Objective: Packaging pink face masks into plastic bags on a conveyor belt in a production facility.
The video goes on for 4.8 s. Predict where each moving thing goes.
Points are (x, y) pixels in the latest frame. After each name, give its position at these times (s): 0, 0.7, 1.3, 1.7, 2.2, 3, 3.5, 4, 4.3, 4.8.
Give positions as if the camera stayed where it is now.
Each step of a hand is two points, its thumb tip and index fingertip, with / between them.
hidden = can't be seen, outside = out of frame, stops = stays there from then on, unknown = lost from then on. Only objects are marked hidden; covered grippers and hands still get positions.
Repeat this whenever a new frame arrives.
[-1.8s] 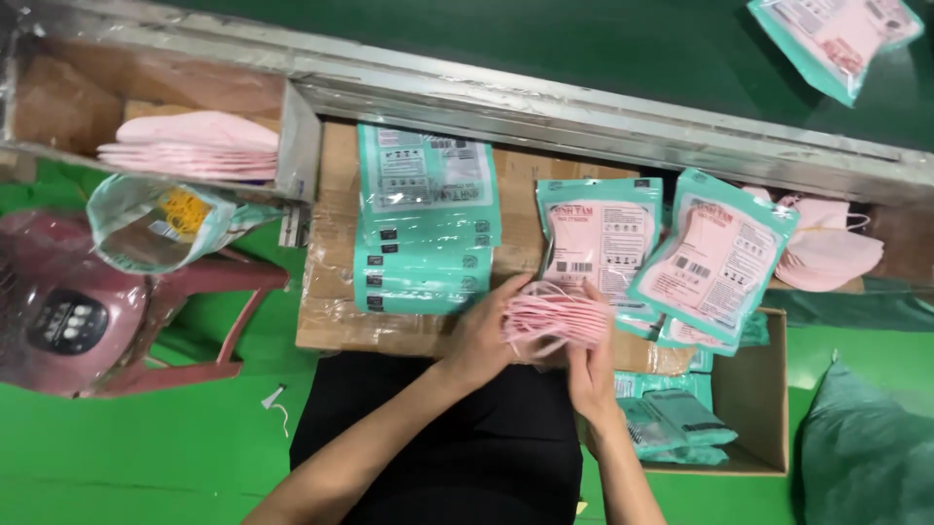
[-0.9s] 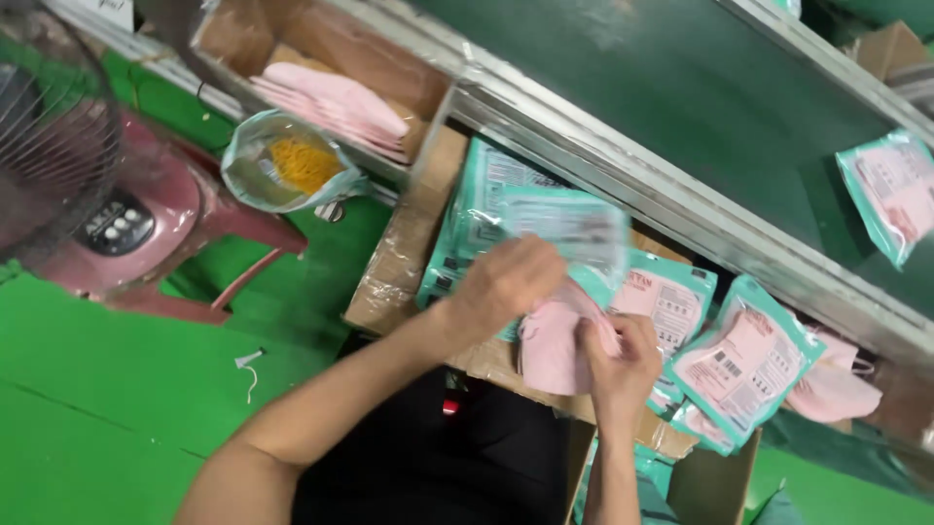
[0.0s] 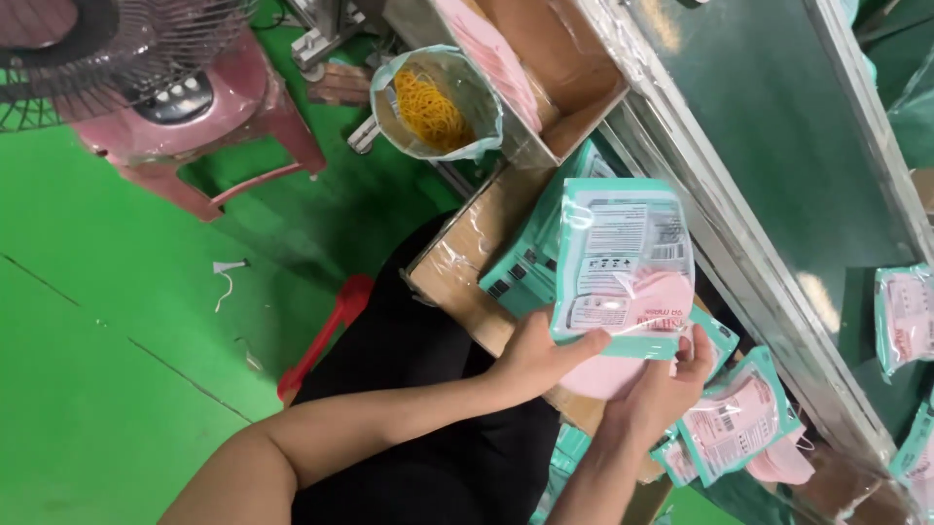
stack of pink face masks: (625, 338) (672, 335) (641, 362) (643, 354) hidden hidden (661, 373) (677, 389) (668, 396) (662, 392)
teal plastic mask bag: (625, 268) (678, 338) (659, 352) (660, 342) (690, 334) (694, 352) (668, 362) (681, 376) (673, 383) (664, 377)
left hand: (606, 346)/(606, 319) (625, 454)/(633, 429) (648, 310)/(660, 294) (643, 304)/(650, 291) (683, 314)/(692, 308) (691, 343)/(702, 332) (662, 332)/(669, 320) (680, 350)/(681, 338) (681, 365)/(681, 355) (678, 369)/(678, 352)
right hand: (659, 339)/(684, 326) (687, 393)/(737, 370) (714, 352)/(721, 341) (687, 343)/(687, 346) (690, 354)/(706, 349) (684, 359)/(695, 349) (708, 364)/(714, 352) (730, 373)/(726, 372) (700, 372)/(699, 378) (683, 382)/(682, 372)

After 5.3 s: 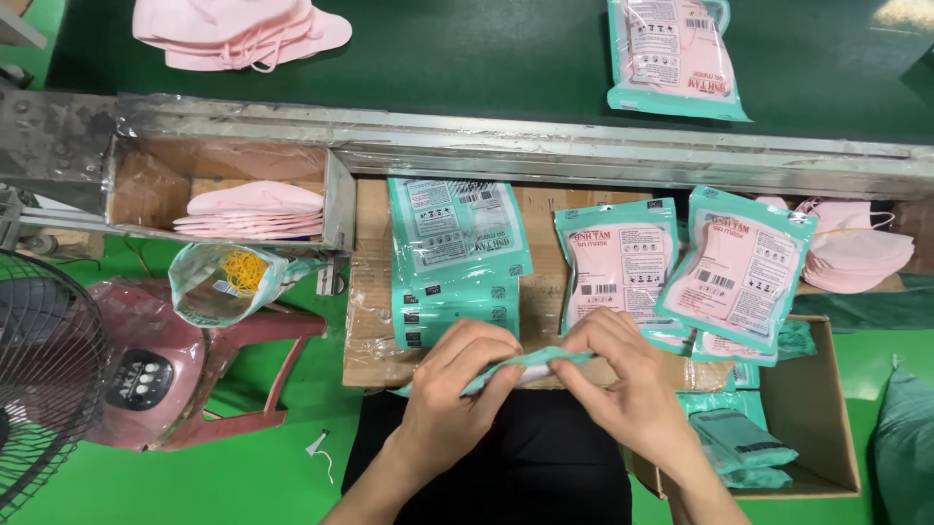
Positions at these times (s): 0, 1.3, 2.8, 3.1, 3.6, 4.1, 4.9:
teal plastic mask bag: (522, 369) (507, 367) (742, 69) (742, 69) (714, 87) (774, 307) (674, 269)
stack of pink face masks: (241, 29) (241, 29) (471, 9) (606, 218) (562, 363) (527, 359) (573, 355)
left hand: (520, 369)/(512, 357) (509, 359)/(504, 350) (491, 63)/(497, 19) (551, 237)/(594, 222) (514, 364)/(520, 326) (485, 375)/(493, 334) (559, 403)/(522, 314)
right hand: (557, 370)/(571, 356) (527, 370)/(534, 362) (603, 249)/(588, 223) (631, 293)/(696, 220) (739, 122)/(810, 86) (800, 248)/(783, 206) (559, 400)/(612, 317)

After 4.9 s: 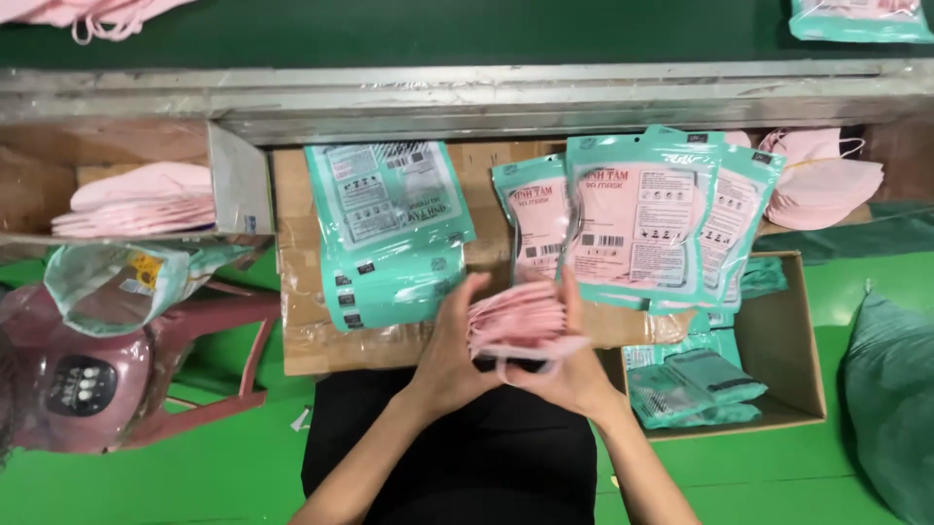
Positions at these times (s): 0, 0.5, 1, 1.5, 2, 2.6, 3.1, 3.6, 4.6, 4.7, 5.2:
stack of pink face masks: (520, 322) (532, 323) (533, 339) (522, 335) (520, 272) (451, 292) (466, 318) (441, 215) (502, 363) (496, 374) hidden
teal plastic mask bag: (390, 200) (390, 200) (390, 200) (390, 200) (380, 207) (388, 200) (414, 208) (428, 213) (505, 347) (499, 358) (492, 366)
left hand: (514, 368)/(470, 278) (511, 364)/(464, 279) (520, 353)/(482, 281) (513, 347)/(495, 277) (399, 277)/(407, 250) (404, 256)/(410, 232) (425, 282)/(400, 237) (471, 305)/(470, 285) (436, 316)/(436, 300) (440, 323)/(440, 307) (452, 349)/(450, 340)
right hand: (514, 365)/(569, 276) (534, 349)/(568, 285) (555, 350)/(590, 280) (507, 352)/(564, 263) (555, 283)/(561, 267) (476, 261)/(486, 252) (501, 279)/(519, 238) (502, 280)/(488, 272) (594, 300)/(595, 295) (582, 302)/(582, 291) (533, 346)/(539, 343)

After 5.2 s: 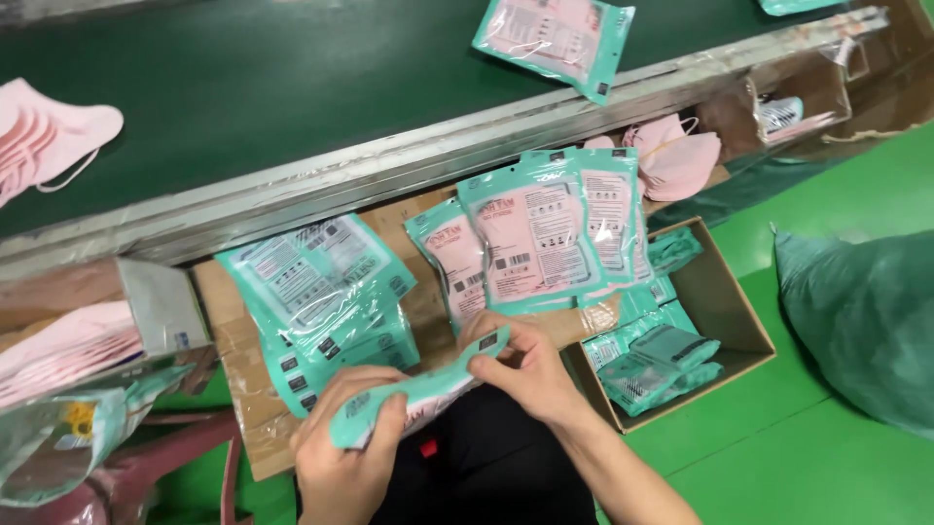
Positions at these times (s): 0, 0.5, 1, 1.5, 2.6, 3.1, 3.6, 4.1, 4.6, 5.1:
teal plastic mask bag: (420, 397) (425, 398) (448, 396) (464, 407) (405, 327) (513, 33) stops
stack of pink face masks: (44, 134) (44, 134) (44, 134) (44, 134) (44, 134) (209, 68) (452, 317) (450, 348) (459, 355) (468, 324)
left hand: (398, 394)/(394, 386) (433, 404)/(426, 394) (457, 417)/(450, 405) (439, 420)/(432, 410) (362, 279)/(365, 266) (269, 93)/(268, 67) (456, 373)/(379, 288) (448, 356)/(413, 318) (439, 367)/(408, 322) (412, 347)/(380, 312)
right hand: (472, 367)/(478, 363) (470, 400)/(471, 379) (467, 418)/(477, 400) (467, 428)/(470, 407) (474, 312)/(472, 278) (469, 227)/(453, 198) (488, 333)/(483, 280) (460, 372)/(471, 290) (465, 370)/(469, 308) (502, 322)/(499, 300)

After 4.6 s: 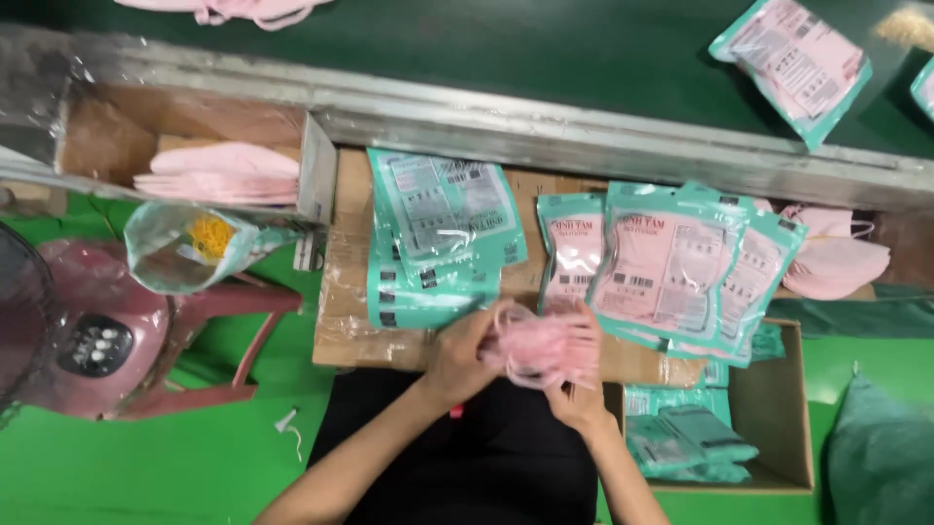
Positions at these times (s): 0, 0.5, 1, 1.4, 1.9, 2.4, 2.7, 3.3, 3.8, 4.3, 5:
stack of pink face masks: (543, 346) (562, 322) (510, 269) (552, 267) (506, 313) (507, 335) (504, 267) (523, 316) (546, 371) hidden hidden
teal plastic mask bag: (447, 213) (447, 213) (447, 213) (461, 209) (461, 220) (482, 231) (435, 206) (528, 357) (558, 360) (505, 354) (490, 360)
left hand: (513, 350)/(507, 296) (503, 319)/(493, 275) (487, 259)/(488, 242) (463, 260)/(471, 249) (477, 259)/(478, 250) (485, 311)/(475, 282) (484, 295)/(481, 282) (539, 362)/(543, 318) (497, 322)/(500, 319) (506, 341)/(497, 330) (518, 368)/(515, 344)
right hand: (541, 362)/(567, 308) (583, 336)/(586, 315) (544, 254)/(533, 236) (581, 256)/(563, 248) (525, 285)/(527, 278) (535, 299)/(552, 267) (541, 314)/(530, 292) (557, 355)/(575, 324) (619, 311)/(617, 303) (552, 365)/(567, 353) (535, 373)/(540, 360)

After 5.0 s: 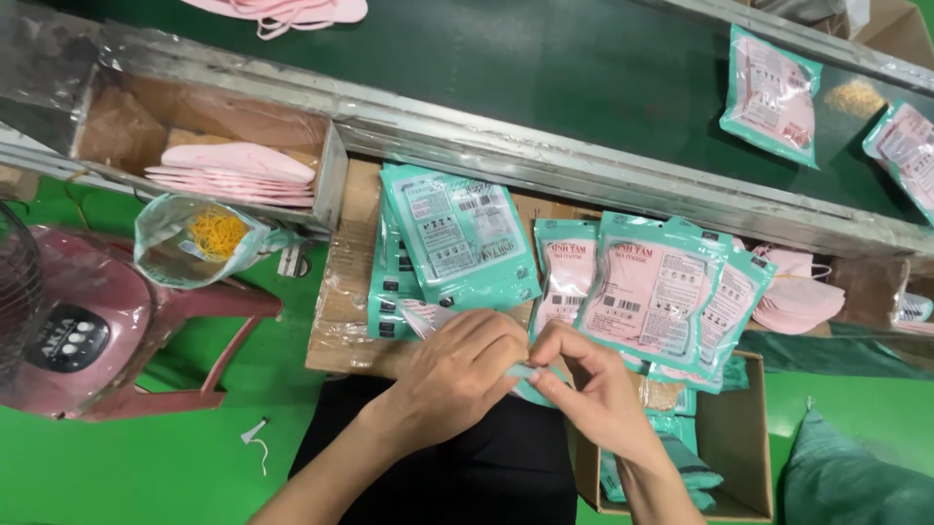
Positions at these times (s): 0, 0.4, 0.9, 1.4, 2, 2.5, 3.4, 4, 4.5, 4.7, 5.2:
teal plastic mask bag: (504, 365) (505, 371) (488, 361) (481, 349) (706, 213) (755, 188) stops
teal plastic mask bag: (463, 238) (463, 238) (463, 238) (463, 238) (463, 238) (471, 252) (418, 257) (446, 245) (437, 235) stops
stack of pink face masks: (277, 12) (277, 12) (277, 12) (277, 12) (277, 12) (277, 12) (277, 12) (494, 45) (605, 267) (617, 352) (568, 370)
left hand: (519, 378)/(519, 354) (513, 359)/(502, 353) (503, 351)/(490, 350) (452, 313)/(447, 309) (395, 254)/(391, 235) (369, 253)/(364, 227) (379, 247)/(374, 224) (525, 147)/(503, 48) (587, 289)/(624, 264) (569, 387)/(571, 306) (540, 388)/(532, 326)
right hand: (531, 386)/(536, 374) (528, 371)/(532, 364) (528, 365)/(534, 354) (557, 352)/(563, 351) (682, 265)/(658, 245) (536, 257)/(541, 238) (500, 272)/(521, 250) (500, 264)/(514, 243) (608, 312)/(659, 263) (596, 368)/(621, 332) (548, 399)/(625, 317)

